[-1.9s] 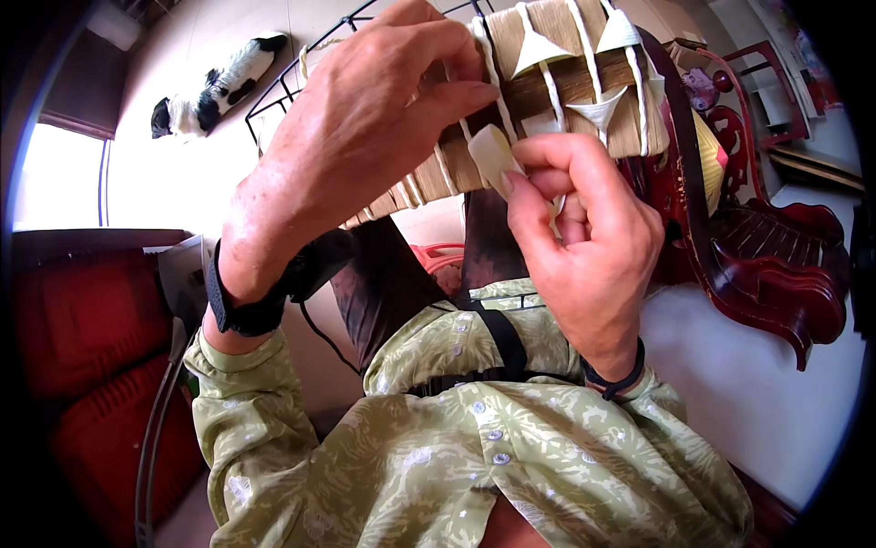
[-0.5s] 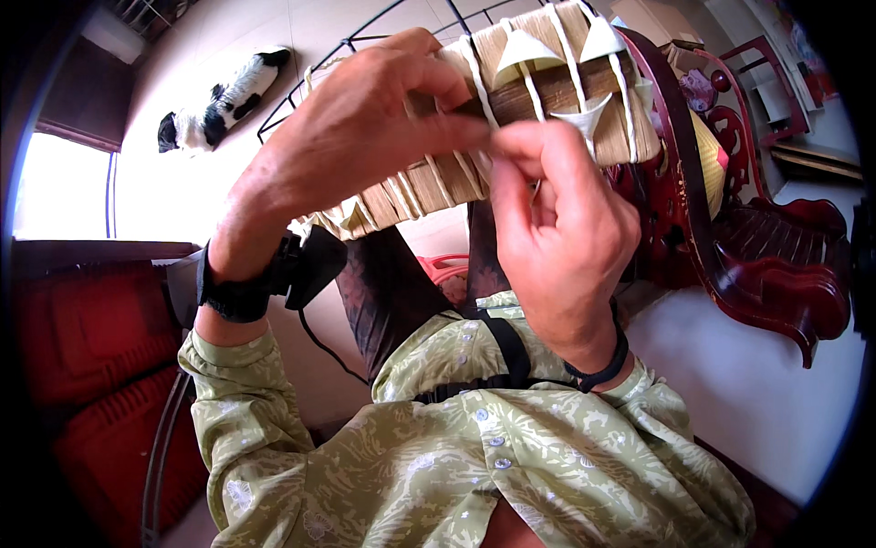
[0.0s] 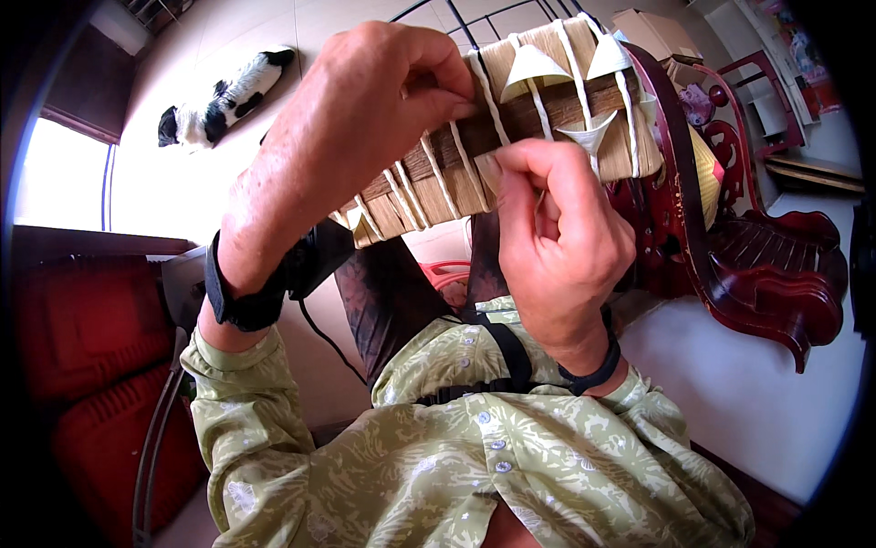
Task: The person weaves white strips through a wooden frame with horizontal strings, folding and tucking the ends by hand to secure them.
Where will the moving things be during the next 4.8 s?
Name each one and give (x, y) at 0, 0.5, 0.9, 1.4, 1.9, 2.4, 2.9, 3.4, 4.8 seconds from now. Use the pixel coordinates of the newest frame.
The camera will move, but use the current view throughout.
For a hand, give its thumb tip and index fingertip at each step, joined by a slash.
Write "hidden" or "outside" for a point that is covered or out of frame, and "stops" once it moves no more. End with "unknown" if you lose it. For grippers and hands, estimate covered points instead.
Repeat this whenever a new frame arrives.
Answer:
woven tan basket frame with white cords: (463, 140) (460, 147) (458, 148) (462, 145) (443, 141) (451, 135) (428, 142) (420, 149) (372, 34)
long white strip: (489, 167) (494, 175) (491, 165) (514, 224) (498, 234) (503, 230) (493, 237) (468, 277) (487, 51)
left hand: (448, 104)/(447, 93) (450, 110)/(448, 96) (456, 122)/(447, 104) (425, 99)/(419, 86) (419, 72)/(415, 61) (399, 71)/(388, 69) (404, 70)/(392, 70) (392, 84)/(377, 78) outside
right hand: (510, 164)/(512, 155) (511, 208)/(513, 196) (505, 191)/(502, 185) (547, 241)/(566, 221) (638, 186)/(668, 164) (611, 171)/(653, 143) (530, 167)/(509, 141) (462, 211)/(460, 191) (617, 83)/(616, 78)

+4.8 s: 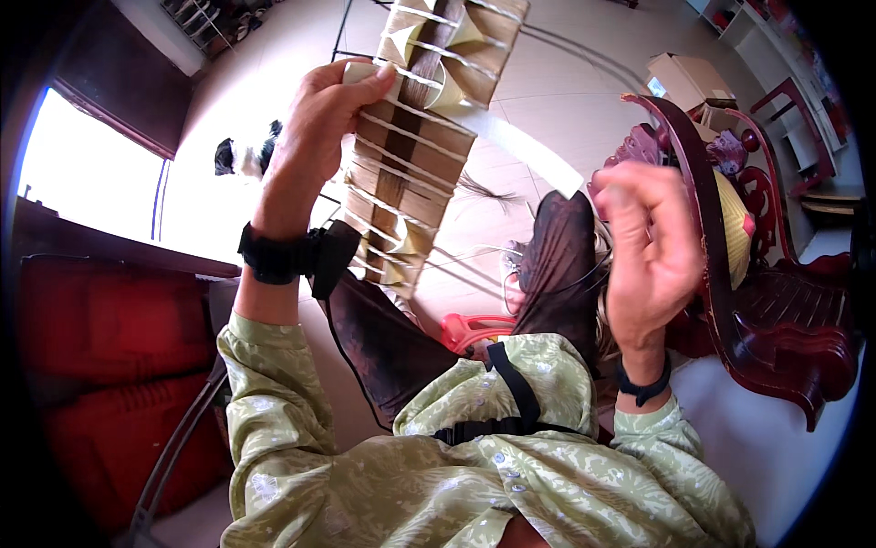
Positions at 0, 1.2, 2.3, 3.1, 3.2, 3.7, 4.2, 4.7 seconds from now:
woven tan basket frame with white cords: (408, 126) (449, 312) (465, 369) (482, 365) (472, 349) (482, 315) (488, 351) (488, 355)
long white strip: (509, 140) (433, 351) (459, 409) (467, 409) (453, 398) (453, 398) (454, 411) (458, 413)
left hand: (392, 71)/(391, 78) (434, 376)/(451, 377) (469, 438)/(509, 465) (432, 330)/(428, 314) (410, 307)/(407, 298) (402, 304)/(405, 294) (415, 337)/(420, 335) (415, 341)/(419, 340)
right hand: (608, 186)/(608, 180) (479, 259)/(480, 245) (490, 415)/(474, 410) (483, 398)/(482, 394) (484, 384)/(482, 374) (499, 376)/(491, 370) (493, 412)/(480, 404) (495, 421)/(482, 422)

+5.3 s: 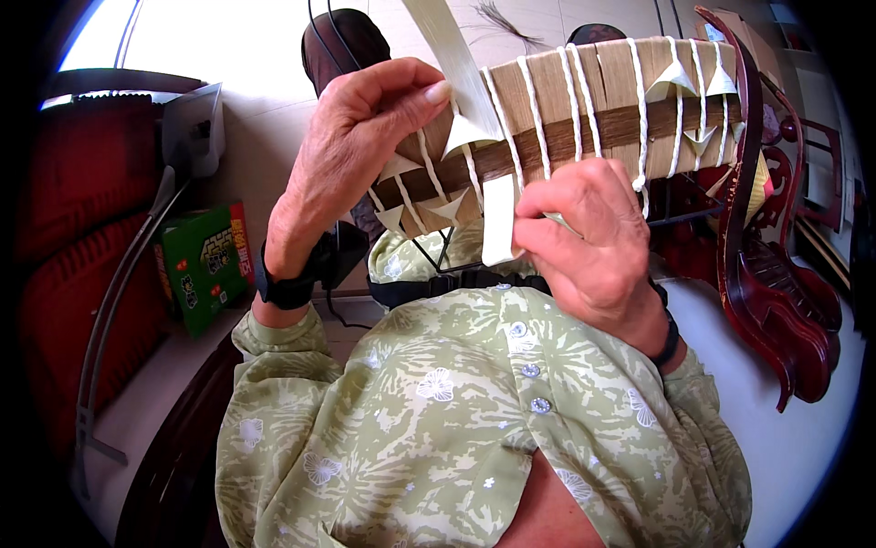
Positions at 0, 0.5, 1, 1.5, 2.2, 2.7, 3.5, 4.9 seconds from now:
woven tan basket frame with white cords: (550, 137) (569, 143) (569, 143) (555, 152) (552, 139) (554, 140) (569, 162) (556, 146)
long white strip: (498, 216) (537, 371) (570, 372) (589, 322) (589, 322) (589, 322) (522, 226) (565, 372)
left hand: (446, 94)/(441, 102) (442, 105)/(441, 110) (449, 100)/(446, 102) (452, 116)/(450, 116) (443, 128)/(457, 115) (453, 132)/(457, 117) (473, 130)/(457, 116) (515, 210)/(535, 177)
right hand: (522, 263)/(530, 236) (679, 442)/(679, 430) (494, 232)/(528, 267) (569, 238)/(583, 233) (499, 209)/(464, 171) (506, 195)/(486, 164) (525, 257)/(555, 266) (636, 356)/(608, 365)

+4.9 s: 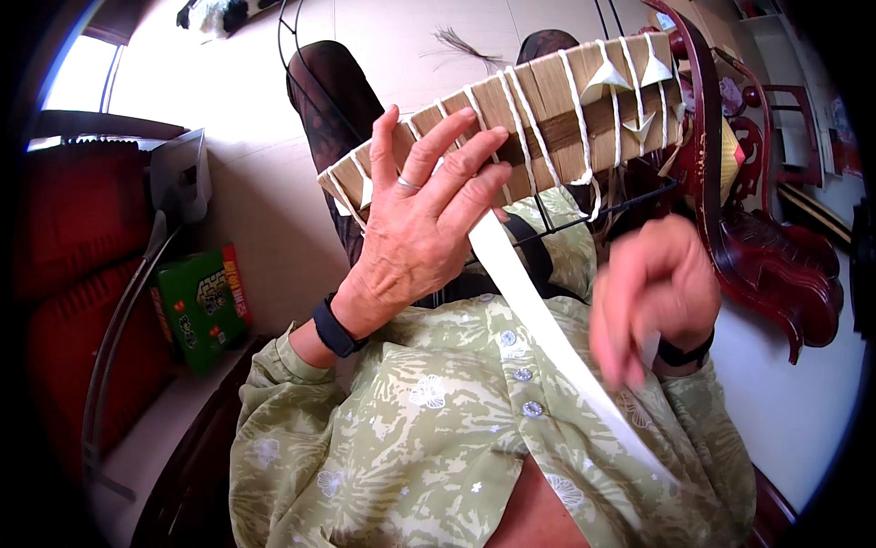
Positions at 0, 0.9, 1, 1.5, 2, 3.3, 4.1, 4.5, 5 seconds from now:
long white strip: (554, 340) (559, 243) (558, 241) (505, 183) (488, 167) (470, 195) (474, 252) (475, 236) (453, 227)
left hand: (486, 203)/(498, 167) (479, 202)/(496, 183) (479, 197)/(494, 179) (496, 220)/(487, 177) (488, 208)/(483, 180) (454, 189)/(437, 189) (476, 270)/(457, 256) (462, 254)/(453, 248) (446, 242)/(435, 235)
right hand: (616, 300)/(593, 318) (584, 308)/(584, 297) (586, 306)/(590, 289) (486, 221)/(518, 206) (487, 221)/(507, 200) (490, 245)/(516, 216) (491, 254)/(497, 226) (512, 209)/(516, 191) (471, 253)/(489, 194)

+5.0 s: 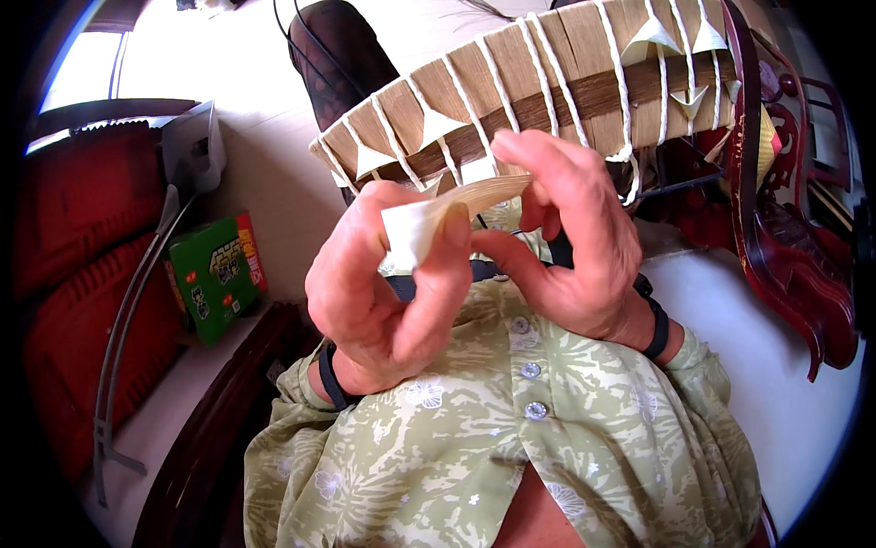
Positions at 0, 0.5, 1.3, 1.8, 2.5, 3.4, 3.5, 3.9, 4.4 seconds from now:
long white strip: (445, 208) (561, 238) (599, 166) (465, 177) (562, 163) (541, 253) (539, 260) (528, 252) (533, 146)
left hand: (446, 221)/(430, 213) (531, 261)/(483, 154) (523, 256)/(526, 237) (511, 268)/(532, 246) (475, 207)/(488, 175) (501, 227)/(503, 201) (497, 230)/(502, 205) (493, 225)/(499, 206) (455, 194)/(445, 180)
right hand: (478, 234)/(498, 165) (568, 314)/(591, 304) (578, 201)/(578, 173) (546, 226)/(530, 212) (552, 180)/(533, 163) (527, 237)/(533, 210) (530, 238)/(528, 210) (529, 222)/(521, 198) (524, 170)/(529, 164)

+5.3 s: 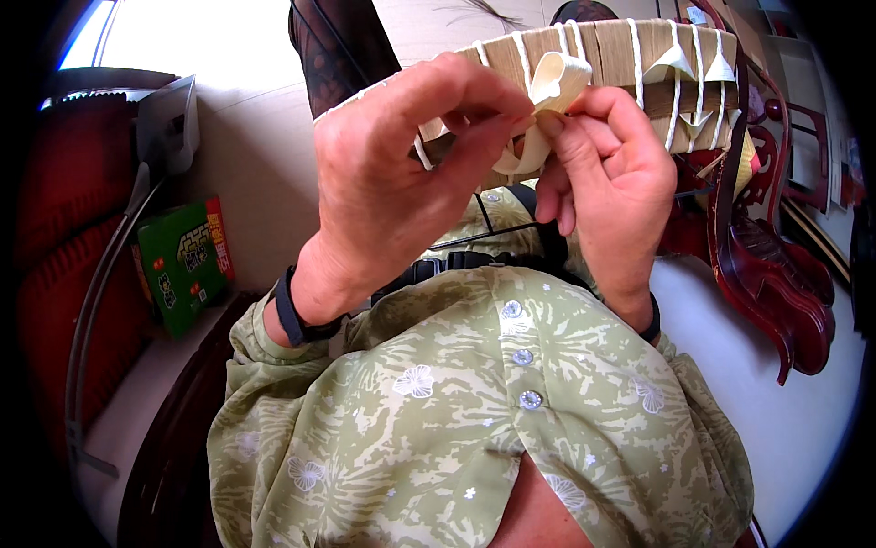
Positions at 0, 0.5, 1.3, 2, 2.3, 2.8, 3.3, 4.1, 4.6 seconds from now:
woven tan basket frame with white cords: (541, 110) (541, 110) (541, 110) (541, 110) (541, 110) (541, 110) (541, 110) (585, 112) (558, 120)
long white strip: (552, 93) (580, 218) (677, 215) (576, 188) (584, 198) (534, 177) (524, 257) (547, 196) (523, 187)
left hand: (495, 124)/(507, 103) (528, 140)/(546, 83) (570, 181)/(594, 170) (551, 205)/(565, 179) (532, 197)/(547, 178) (570, 103)/(561, 81) (577, 144)/(578, 126) (552, 148)/(557, 128) (497, 126)/(502, 108)
right hand: (545, 115)/(551, 106) (561, 197)/(595, 203) (671, 236)/(704, 222) (539, 218)/(559, 199) (543, 223)/(551, 202) (523, 198)/(557, 136) (556, 165)/(576, 151) (557, 172)/(568, 168) (540, 198)/(554, 211)

